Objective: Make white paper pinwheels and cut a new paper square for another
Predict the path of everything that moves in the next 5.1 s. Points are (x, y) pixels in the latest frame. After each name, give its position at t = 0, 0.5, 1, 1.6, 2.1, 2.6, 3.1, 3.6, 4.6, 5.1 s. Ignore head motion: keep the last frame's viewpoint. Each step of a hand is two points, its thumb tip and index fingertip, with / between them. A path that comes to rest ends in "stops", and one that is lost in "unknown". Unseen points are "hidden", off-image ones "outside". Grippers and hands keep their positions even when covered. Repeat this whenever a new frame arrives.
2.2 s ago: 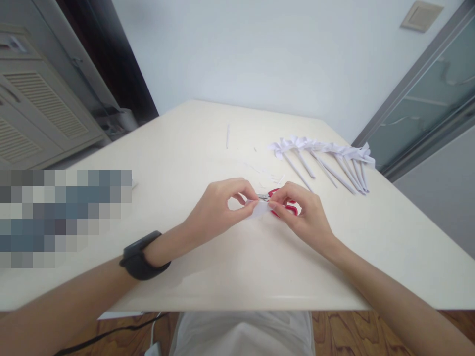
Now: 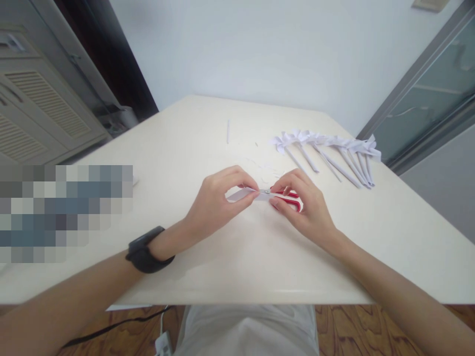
white paper square: (260, 195) (263, 200) (266, 202) (265, 208) (259, 189) (265, 194) (263, 205) (263, 212) (259, 212) (260, 204)
left hand: (255, 192)/(259, 196) (261, 200)/(264, 202) (258, 205)/(264, 203) (262, 206)/(264, 207) (251, 182)/(247, 189) (254, 194)/(257, 199) (257, 198)/(265, 203) (262, 199)/(263, 204) (261, 194)/(256, 198) (257, 190)/(251, 195)
right hand: (274, 199)/(274, 197) (275, 204)/(272, 204) (275, 205)/(270, 204) (274, 206)/(272, 207) (296, 177)/(296, 179) (280, 193)/(275, 193) (271, 200)/(269, 199) (268, 202)/(269, 201) (266, 208)/(268, 211) (268, 202)/(274, 208)

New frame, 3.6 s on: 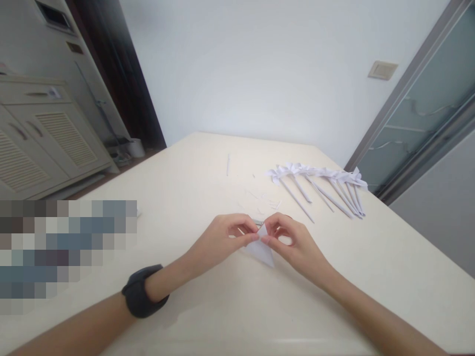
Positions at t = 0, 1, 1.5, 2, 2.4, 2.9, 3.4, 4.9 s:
white paper square: (260, 248) (256, 248) (257, 240) (261, 233) (261, 215) (264, 220) (259, 212) (262, 220)
left hand: (259, 235)/(260, 239) (258, 230)/(253, 233) (254, 226)/(249, 231) (253, 246)/(249, 250) (256, 231)/(249, 238) (262, 238)/(255, 245) (257, 231)/(249, 238) (262, 238)/(262, 216)
right hand: (264, 237)/(266, 236) (263, 243)/(265, 246) (264, 237)/(270, 243) (268, 231)/(275, 238) (265, 235)/(263, 234) (264, 239)/(266, 247) (283, 215)/(289, 226) (268, 236)/(268, 232)

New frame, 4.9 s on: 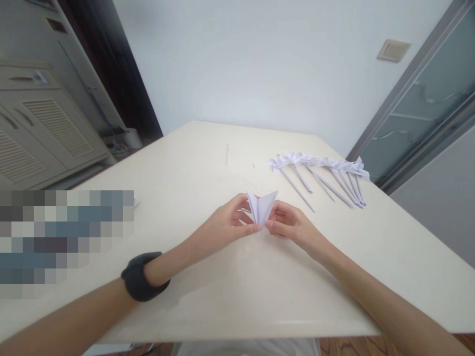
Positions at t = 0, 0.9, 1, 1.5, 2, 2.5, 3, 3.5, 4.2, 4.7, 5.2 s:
white paper square: (261, 209) (266, 218) (266, 219) (267, 219) (266, 217) (263, 213) (259, 220) (258, 219) (255, 208) (260, 206) (264, 205)
left hand: (262, 226)/(262, 205) (265, 231)/(265, 212) (265, 231)/(265, 210) (263, 226)/(267, 208) (263, 224)/(271, 213) (256, 230)/(267, 209) (257, 218)/(260, 203) (256, 216)/(260, 200) (252, 206)/(257, 194) (248, 204)/(258, 199) (243, 195)/(256, 202)
right hand: (267, 224)/(267, 220) (276, 221)/(266, 209) (276, 220)/(266, 216) (279, 214)/(272, 213) (282, 209)/(278, 212) (285, 202)/(282, 210) (279, 209)/(276, 217) (279, 210)/(276, 217) (278, 210)/(279, 229) (285, 202)/(286, 220) (290, 199)/(288, 218)

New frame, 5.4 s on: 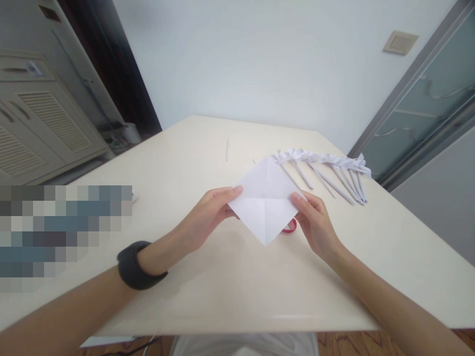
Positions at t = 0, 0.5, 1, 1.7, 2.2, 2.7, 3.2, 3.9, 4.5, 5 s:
white paper square: (265, 200) (263, 201) (263, 205) (256, 191) (255, 185) (234, 164) (258, 189) (254, 183) (213, 152) (211, 152)
red-handled scissors: (289, 225) (289, 225) (289, 225) (289, 225) (281, 218) (287, 195) (297, 194) (297, 195) (275, 215) (272, 218)
left hand: (242, 190)/(253, 202) (240, 188)/(252, 197) (240, 186)/(254, 193) (241, 189)/(244, 203) (238, 184)/(239, 197) (218, 167)/(215, 185) (247, 198)/(234, 214) (255, 209)/(251, 229) (224, 178)/(227, 199) (224, 178)/(225, 199)
right hand: (294, 195)/(291, 214) (289, 199)/(290, 217) (284, 208)/(281, 224) (291, 191)/(286, 203) (282, 218)/(280, 216) (284, 204)/(281, 205) (281, 203)/(279, 201) (290, 196)/(282, 206) (284, 204)/(268, 241) (285, 210)/(260, 241)

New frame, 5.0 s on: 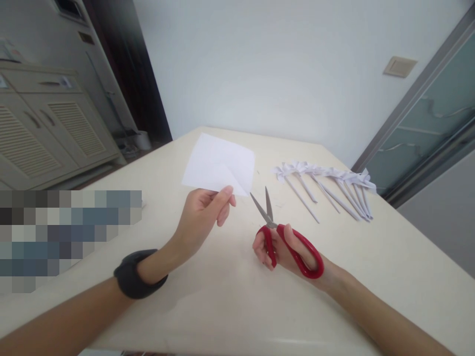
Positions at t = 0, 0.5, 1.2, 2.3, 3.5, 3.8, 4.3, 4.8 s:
white paper square: (220, 165) (243, 180) stops
red-handled scissors: (278, 233) (273, 239) (272, 240) (271, 241) (271, 243) stops
left hand: (231, 190)/(231, 210) (248, 209)/(242, 233) (250, 209)/(242, 234) (250, 211)/(239, 238) (250, 212)/(236, 240) stops
right hand: (289, 225)/(263, 255) (280, 233)/(252, 253) (279, 234)/(253, 260) (286, 232)/(254, 263) (280, 233)/(251, 264) (278, 238)/(251, 265) (270, 244)/(252, 269) (272, 243)/(250, 266)

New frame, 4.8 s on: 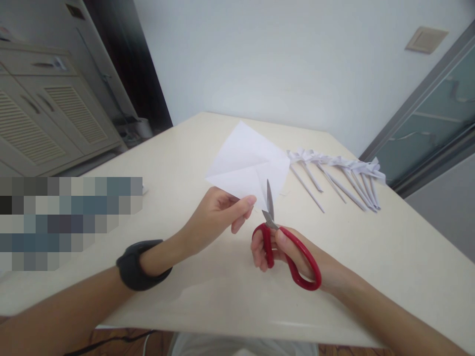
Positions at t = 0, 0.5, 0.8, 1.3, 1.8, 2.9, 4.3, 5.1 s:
white paper square: (249, 165) (251, 165) (250, 165) (252, 168) (255, 171) (255, 177) (248, 183) (249, 185)
left hand: (254, 199)/(241, 228) (255, 201)/(240, 228) (255, 201)/(241, 228) (256, 205)/(241, 228) (257, 205)/(242, 230) (259, 210)/(244, 233) (256, 208)/(236, 232) (260, 209)/(237, 234)
right hand: (278, 230)/(254, 253) (278, 231)/(254, 254) (277, 233)/(255, 258) (277, 234)/(255, 259) (277, 236)/(256, 259) (275, 237)/(258, 258) (269, 242)/(256, 264) (268, 241)/(256, 262)

